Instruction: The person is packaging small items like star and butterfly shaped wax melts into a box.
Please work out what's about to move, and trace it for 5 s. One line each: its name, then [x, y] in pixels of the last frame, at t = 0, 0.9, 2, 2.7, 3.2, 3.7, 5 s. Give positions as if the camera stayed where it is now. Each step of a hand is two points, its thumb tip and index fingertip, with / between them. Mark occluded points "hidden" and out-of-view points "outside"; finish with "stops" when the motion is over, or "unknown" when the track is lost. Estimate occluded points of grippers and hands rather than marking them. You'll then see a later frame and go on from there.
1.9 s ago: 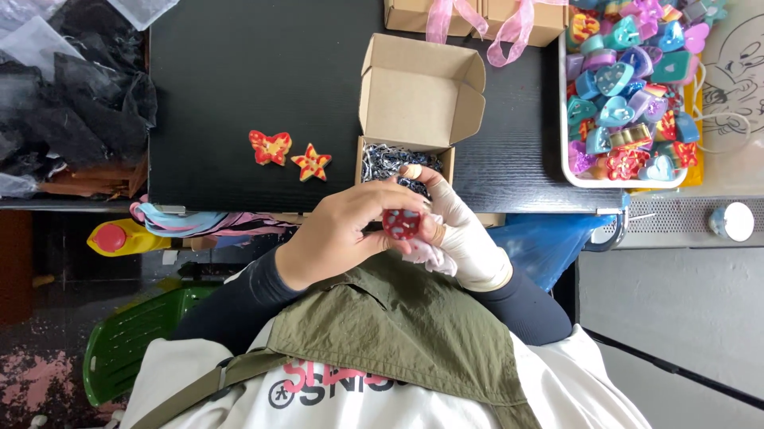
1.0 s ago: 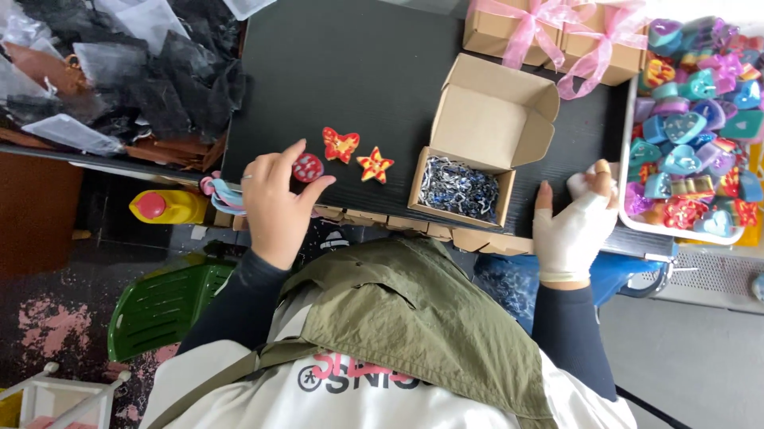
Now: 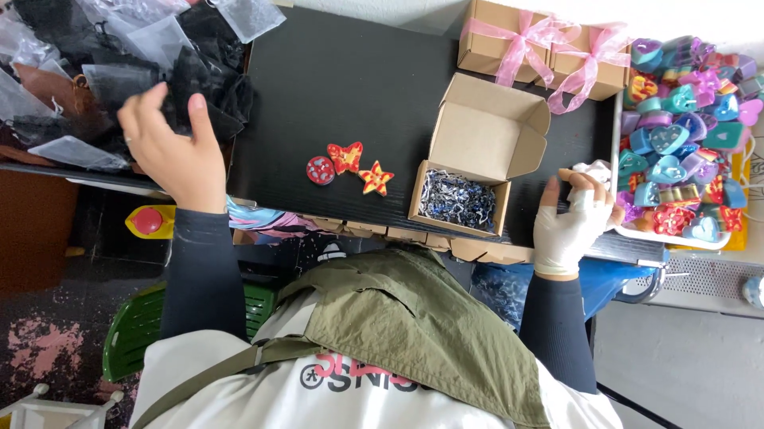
red and yellow star wax melt: [375, 179] [375, 179] [375, 179] [375, 179] [375, 179] [375, 179] [393, 193]
black organza pouch: hidden [196, 82] [413, 246] [422, 273] [412, 288] [389, 277] [338, 223]
left hand: [197, 98]/[169, 92] [204, 97]/[196, 80] [427, 238]/[402, 231] [416, 260]/[414, 235] [406, 261]/[399, 247] [384, 214]/[403, 218] [346, 243]/[340, 201]
right hand: [552, 183]/[560, 179] [551, 180]/[558, 176] [431, 249]/[453, 217] [423, 246]/[442, 223] [431, 286]/[450, 271] [427, 278]/[431, 273] [401, 210]/[426, 164]

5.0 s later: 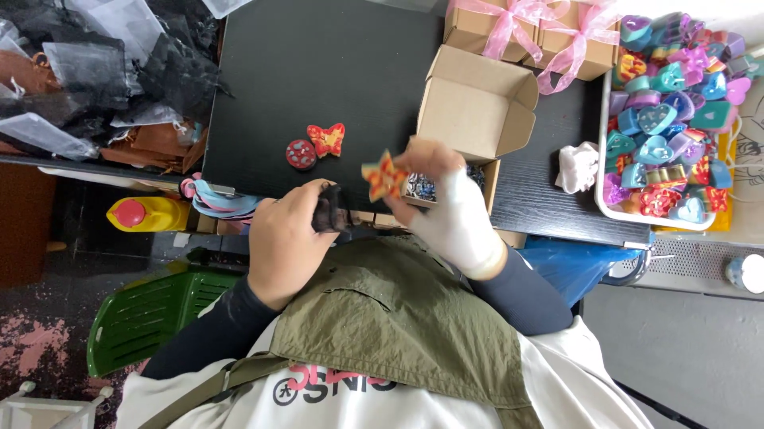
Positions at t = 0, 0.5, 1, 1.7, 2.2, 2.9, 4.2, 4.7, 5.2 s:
red and yellow star wax melt: [384, 178] [399, 208] [402, 213] [423, 229] [429, 255] [409, 238] [431, 203] [426, 180] [419, 177]
open cardboard box with shredded paper: [466, 143] [466, 143] [466, 143] [466, 143] [466, 143] [466, 143] [466, 143] [466, 143] [450, 143]
black organza pouch: [328, 210] [366, 206] [394, 210] [422, 227] [434, 243] [415, 226] [443, 194] [435, 176] [427, 173]
left hand: [337, 231]/[330, 187] [378, 224]/[370, 183] [419, 240]/[406, 197] [424, 276]/[429, 218] [421, 241]/[433, 233] [404, 195]/[409, 200] [405, 176]/[402, 175] [412, 204]/[406, 203] [418, 209]/[412, 207]
right hand: [392, 195]/[418, 146] [406, 234]/[435, 181] [402, 256]/[426, 196] [438, 246]/[449, 249] [469, 237]/[495, 226] [438, 228]/[471, 202] [437, 207]/[469, 163] [430, 173]/[445, 144] [425, 177]/[463, 139]

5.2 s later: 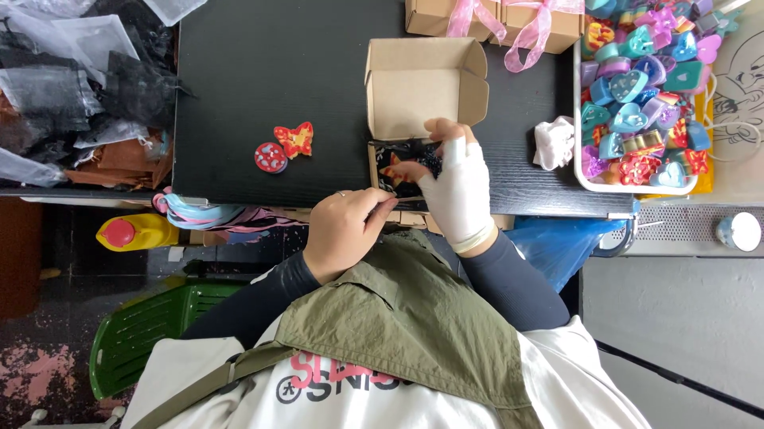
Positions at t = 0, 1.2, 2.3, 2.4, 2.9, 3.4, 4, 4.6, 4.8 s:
red and yellow butterfly wax melt: [294, 139] [294, 139] [294, 139] [294, 139] [294, 139] [294, 139] [294, 139] [294, 140] [326, 131]
black organza pouch: [402, 164] [385, 172] [403, 156] stops
black organza pouch: hidden hidden [353, 236] [361, 231] [388, 199] [382, 196] [363, 258] [212, 221] [244, 226]
left hand: [394, 202]/[387, 200] [395, 213]/[365, 187] [347, 174]/[356, 153] [340, 172]/[349, 154] [383, 201]/[375, 194] [385, 211]/[382, 200] [374, 295]/[387, 269] [247, 225]/[226, 206] [277, 231]/[260, 213]
right hand: [399, 169]/[432, 126] [392, 187]/[376, 162] [443, 187]/[452, 183] [441, 192]/[455, 183] [408, 205]/[427, 172] [418, 188]/[448, 165] [387, 254]/[356, 248] [309, 155]/[282, 112] [329, 157]/[332, 96]

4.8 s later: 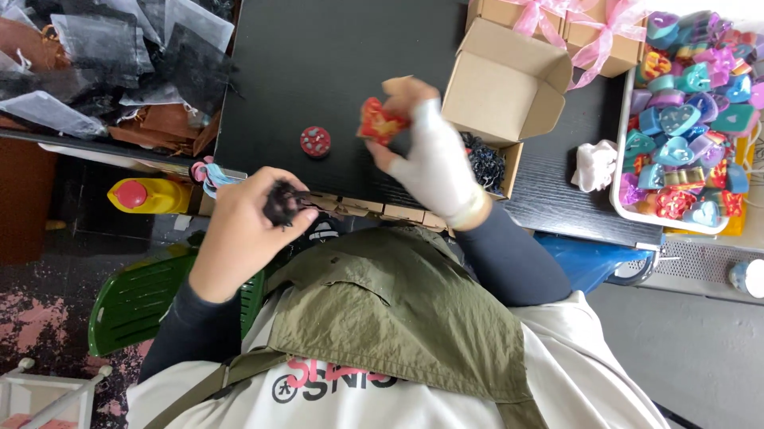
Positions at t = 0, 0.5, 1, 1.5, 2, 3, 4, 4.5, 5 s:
red and yellow butterfly wax melt: [380, 122] [441, 218] [442, 222] [412, 193] [417, 206] [410, 238] [419, 240] [474, 202] [489, 178]
black organza pouch: [282, 204] [403, 214] [419, 222] [406, 199] [409, 211] [429, 229] [432, 236] [484, 204] [495, 181]
left hand: [313, 214]/[299, 193] [404, 222]/[417, 192] [412, 237]/[424, 197] [435, 219]/[413, 179] [433, 250]/[434, 160] [427, 200]/[429, 198] [427, 188]/[420, 197] [465, 224]/[487, 175] [470, 176]/[490, 161]
right hand: [375, 147]/[393, 88] [453, 249]/[476, 169] [443, 254]/[473, 195] [431, 234]/[464, 168] [432, 232]/[443, 231] [429, 240]/[451, 201] [415, 266]/[444, 192] [485, 202]/[516, 174] [512, 190]/[542, 172]

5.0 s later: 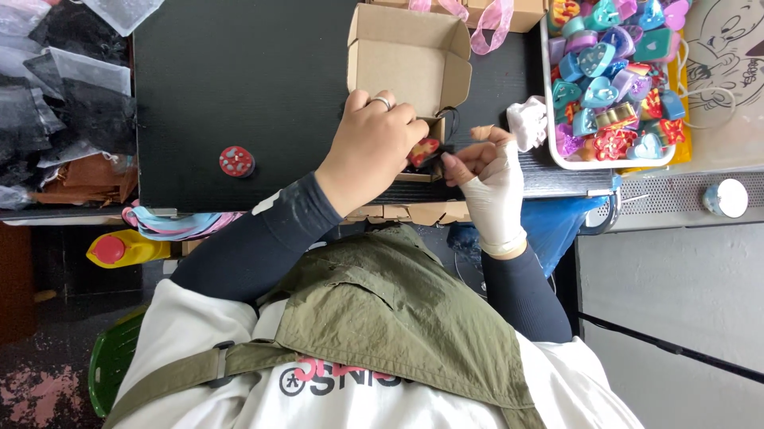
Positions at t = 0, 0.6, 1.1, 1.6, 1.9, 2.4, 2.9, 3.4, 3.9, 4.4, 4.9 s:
red and yellow butterfly wax melt: [424, 151] [414, 146] [403, 150] [401, 141] [405, 145] [424, 142] [417, 140] [410, 137] stops
black organza pouch: [431, 153] [420, 146] [410, 147] [405, 139] [411, 145] [429, 139] [423, 145] [412, 138] stops
left hand: [404, 153]/[419, 133] [401, 136]/[395, 144] [394, 161]/[404, 130] [373, 175]/[373, 147] [393, 161]/[399, 134] [408, 138]/[407, 138] [413, 142]/[410, 146] [411, 215]/[407, 182] [413, 166]/[399, 164] [406, 175]/[395, 165] [281, 160]/[277, 163]
right hand: [450, 157]/[476, 132] [426, 180]/[442, 165] [427, 180]/[440, 171] [394, 191]/[399, 163] [437, 145]/[467, 109] [433, 162]/[445, 105] [460, 156]/[473, 119] [410, 190]/[434, 127] [408, 203]/[429, 113] [404, 204]/[435, 157] [396, 185]/[404, 160]

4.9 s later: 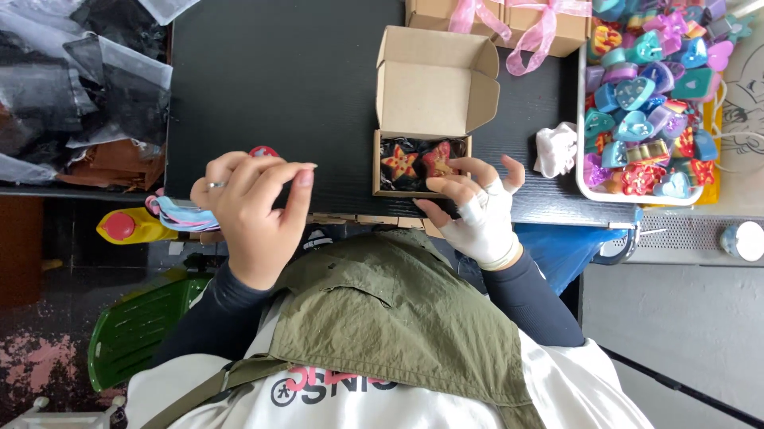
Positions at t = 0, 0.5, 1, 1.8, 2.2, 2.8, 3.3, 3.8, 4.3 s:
round red wax melt with blue spots: [264, 155] [262, 157] [385, 227] [414, 235] [379, 242] [413, 202] [422, 207] [426, 214] [412, 222]
black organza pouch: hidden hidden hidden [329, 176] [346, 174] [364, 182] [373, 208] [381, 216] [386, 224]
left hand: [311, 169]/[307, 172] [287, 171]/[254, 150] [398, 263]/[386, 206] [346, 175]/[344, 133] [325, 142]/[349, 160] [349, 164]/[382, 166] [404, 259]/[372, 159] [386, 230]/[381, 194] [397, 249]/[399, 208]
right hand: [418, 202]/[430, 179] [439, 184]/[451, 182] [410, 252]/[410, 172] [419, 259]/[428, 192] [375, 256]/[386, 235] [395, 220]/[439, 202] [410, 226]/[464, 197] [420, 236]/[466, 198] [413, 243]/[427, 193]

